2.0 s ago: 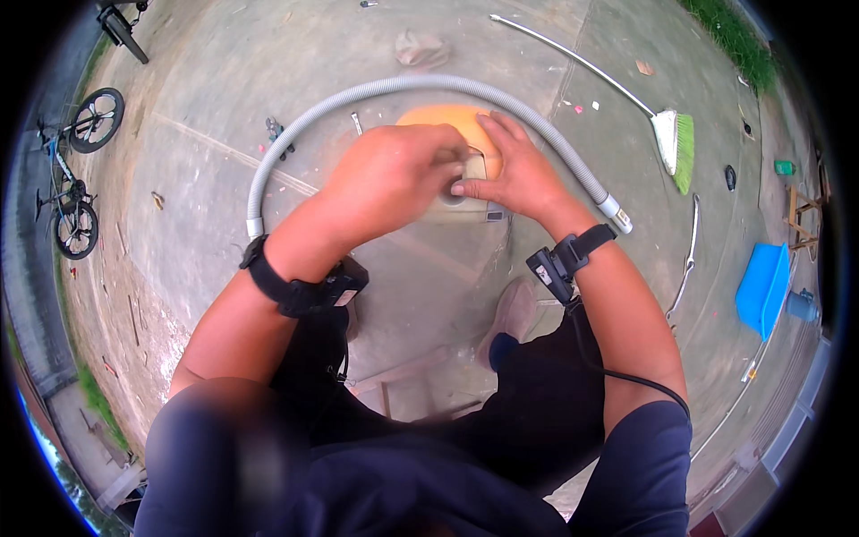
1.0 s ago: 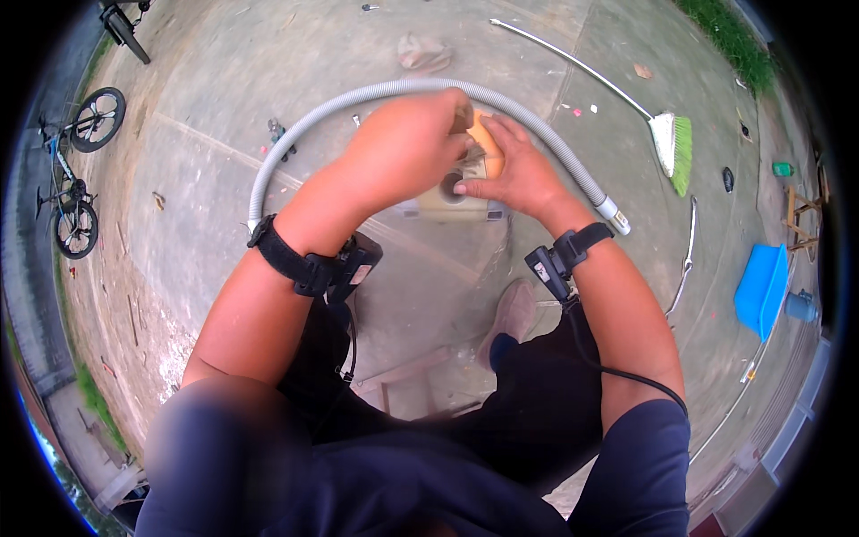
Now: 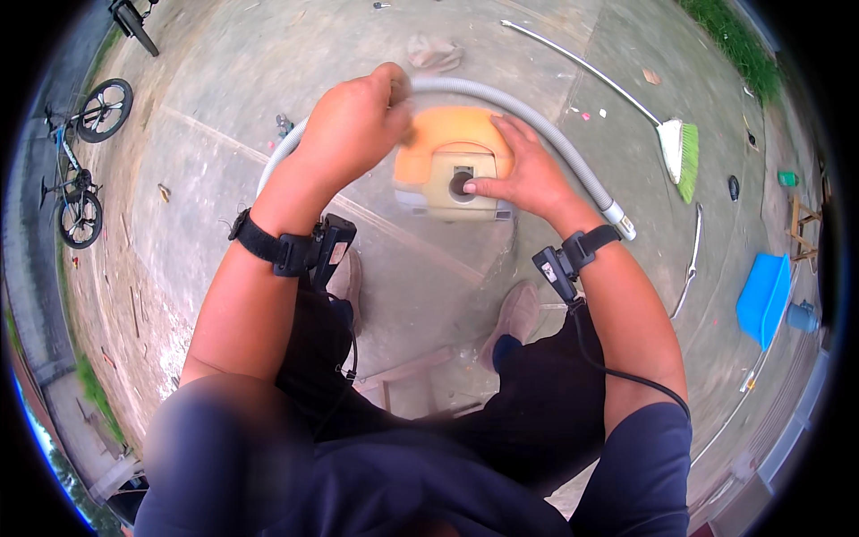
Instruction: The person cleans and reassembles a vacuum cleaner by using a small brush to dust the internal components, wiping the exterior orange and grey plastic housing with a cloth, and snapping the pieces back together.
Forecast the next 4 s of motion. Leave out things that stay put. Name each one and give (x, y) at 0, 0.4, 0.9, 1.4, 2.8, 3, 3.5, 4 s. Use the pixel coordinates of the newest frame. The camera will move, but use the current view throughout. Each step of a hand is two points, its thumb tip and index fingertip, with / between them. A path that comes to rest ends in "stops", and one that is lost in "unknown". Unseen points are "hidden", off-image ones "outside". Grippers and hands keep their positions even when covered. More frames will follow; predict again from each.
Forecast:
orange and grey vacuum cleaner: (461, 165) (460, 165) (468, 174) (471, 148) (453, 132) (451, 135) stops
small wooden-handled paintbrush: (404, 124) (452, 137) (506, 152) (466, 160) (480, 174) (495, 194) (427, 188) (433, 187)
left hand: (410, 108)/(402, 98) (452, 129)/(447, 117) (497, 126)/(487, 115) (461, 140)/(452, 132) (463, 199)/(470, 186) (475, 243)/(488, 231) (412, 239)/(433, 222) (415, 228)/(437, 209)

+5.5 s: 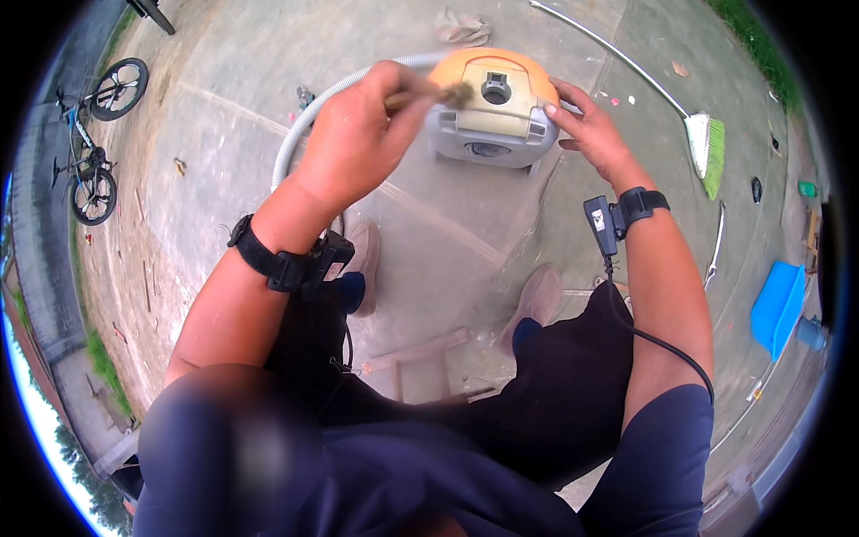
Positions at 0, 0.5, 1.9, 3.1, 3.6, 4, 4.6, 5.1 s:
orange and grey vacuum cleaner: (493, 109) (495, 112) (483, 89) (483, 98) (480, 100) (471, 105) stops
small wooden-handled paintbrush: (436, 97) (433, 99) (559, 131) (527, 152) (456, 151) (475, 170) (406, 169) (405, 101)
left hand: (416, 106)/(408, 95) (416, 104)/(413, 94) (538, 144)/(539, 134) (508, 192)/(528, 179) (451, 183)/(460, 171) (452, 216)/(473, 203) (399, 163)/(397, 161) (366, 94)/(363, 95)
right hand: (545, 106)/(552, 85) (546, 111)/(553, 88) (546, 93)/(537, 80) (548, 104)/(538, 83) (517, 98)/(516, 59) (504, 110)/(509, 65) (502, 115)/(513, 60) (499, 122)/(499, 82)

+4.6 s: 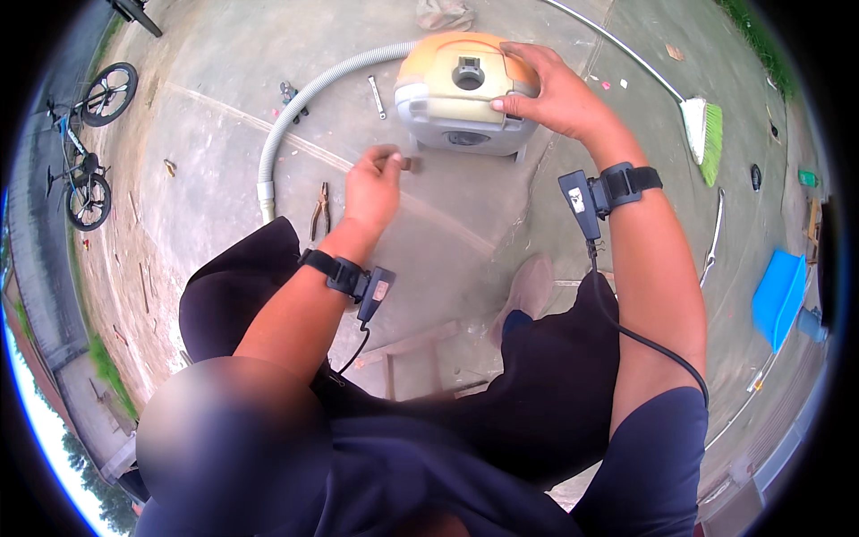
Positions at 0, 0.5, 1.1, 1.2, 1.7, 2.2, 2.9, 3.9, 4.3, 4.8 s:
orange and grey vacuum cleaner: (466, 94) (459, 93) (474, 105) (479, 115) (488, 139) (494, 139) (505, 141) (500, 136) (515, 153) (523, 195)
small wooden-handled paintbrush: (404, 164) (400, 94) (388, 83) (393, 95) (402, 119) (427, 142) (431, 97) (337, 139) (351, 161) (351, 161)
left hand: (397, 158)/(396, 156) (356, 89)/(355, 90) (357, 79)/(344, 84) (360, 86)/(349, 92) (377, 115)/(364, 112) (413, 131)/(402, 130) (411, 84)/(409, 86) (362, 143)/(353, 137) (450, 133)/(456, 142) (453, 163)/(456, 179)
right hand: (497, 103)/(507, 46) (493, 111)/(490, 69) (502, 153)/(518, 128) (505, 175)/(517, 158) (492, 201)/(515, 192) (492, 202)/(519, 193) (501, 198)/(528, 188) (495, 197)/(522, 186) (499, 232)/(523, 216) (569, 274)/(537, 292)

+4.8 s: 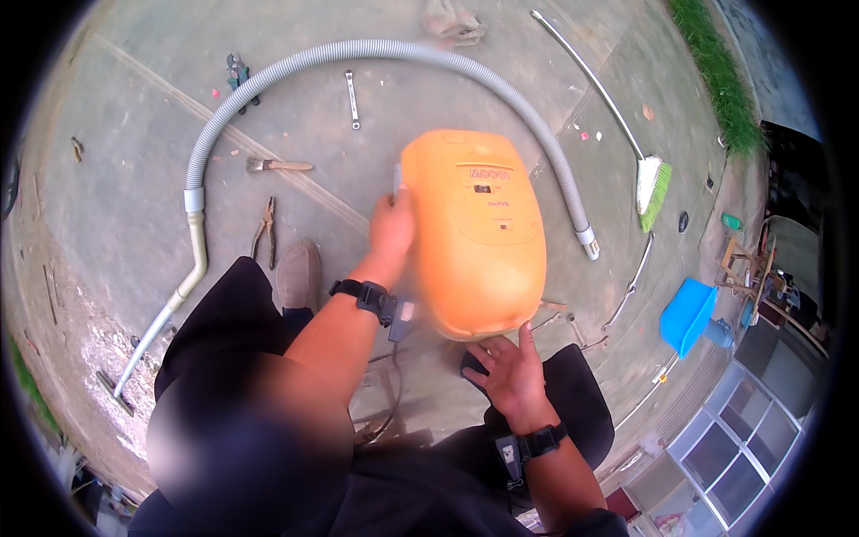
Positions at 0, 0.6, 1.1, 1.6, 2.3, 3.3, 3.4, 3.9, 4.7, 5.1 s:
orange and grey vacuum cleaner: (474, 231) (452, 224) (449, 216) (445, 196) (441, 185) (443, 195) stops
grey cloth with pink stripes: (452, 21) (452, 21) (452, 21) (452, 21) (452, 21) (461, 46) (495, 55) (368, 415) (370, 226) (381, 245)
left hand: (403, 186)/(395, 197) (409, 165)/(394, 159) (403, 158)/(398, 163) (417, 145)/(394, 139) (412, 149)/(399, 148) (346, 44)/outside (391, 128)/outside (391, 305)/(373, 147) (390, 247)/(370, 168) (373, 229)/(370, 217)
right hand: (524, 323)/(482, 328) (449, 307)/(415, 300) (497, 250)/(467, 248) (511, 209)/(479, 209) (460, 55)/(459, 41) (652, 12)/outside (777, 126)/outside unknown

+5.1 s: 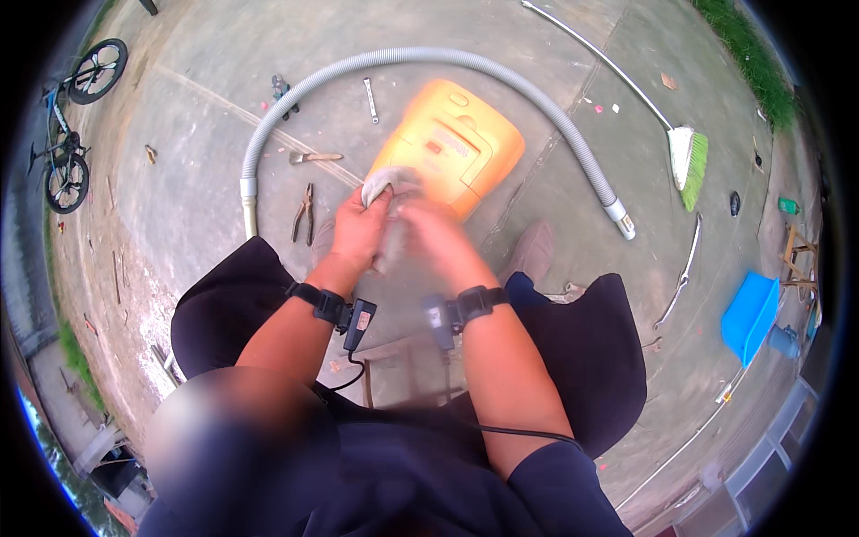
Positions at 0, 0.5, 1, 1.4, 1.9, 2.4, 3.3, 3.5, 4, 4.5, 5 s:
orange and grey vacuum cleaner: (447, 153) (451, 168) (446, 163) (449, 162) (446, 163) (449, 166) (450, 175) (454, 173) (451, 178) stops
grey cloth with pink stripes: (391, 201) (428, 118) (424, 111) (402, 135) (390, 145) (417, 118) (446, 112) (446, 129) (450, 104) (463, 90) (447, 99)
left hand: (382, 187)/(384, 180) (452, 137)/(439, 112) (422, 115)/(418, 114) (406, 132)/(409, 138) (395, 161)/(396, 161) (412, 129)/(421, 142) (460, 162)/(475, 141) (448, 158)/(462, 136) (461, 142)/(477, 125) (459, 130)/(477, 122) (444, 135)/(460, 124)
right hand: (406, 198)/(400, 200) (481, 150)/(514, 136) (484, 151)/(515, 138) (484, 153)/(516, 140) (487, 152)/(518, 139) (490, 152)/(522, 140) (497, 157)/(512, 139) (499, 161)/(512, 140) (502, 165)/(519, 152) (504, 168)/(517, 159) (504, 167)/(517, 159)

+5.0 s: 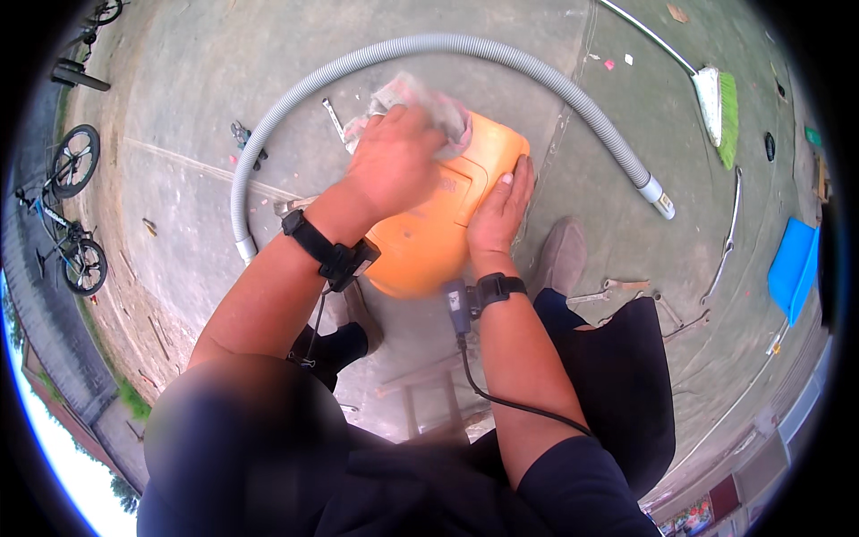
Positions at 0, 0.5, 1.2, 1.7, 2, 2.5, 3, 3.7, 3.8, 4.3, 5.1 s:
orange and grey vacuum cleaner: (443, 204) (437, 204) (415, 186) (434, 190) (437, 189) (435, 217) (439, 166) (455, 166) (480, 196) (442, 184) (429, 179)
grey cloth with pink stripes: (413, 107) (419, 112) (521, 136) (342, 213) (335, 214) (334, 212) (319, 147) (342, 125) (369, 147) (406, 108) (434, 127)
left hand: (421, 162)/(436, 140) (427, 164)/(435, 141) (529, 204)/(525, 196) (350, 210)/(347, 215) (351, 210)/(358, 214) (338, 213)/(350, 223) (338, 162)/(354, 180) (397, 168)/(385, 139) (439, 193)/(425, 162) (396, 156)/(397, 126) (425, 131)/(436, 124)
right hand: (506, 175)/(521, 155) (503, 177)/(519, 156) (551, 205)/(550, 194) (524, 182)/(526, 174) (506, 210)/(480, 207) (526, 196)/(489, 201) (503, 137)/(529, 114) (517, 147)/(526, 116) (517, 156)/(526, 123) (511, 157)/(523, 123) (514, 162)/(517, 129)

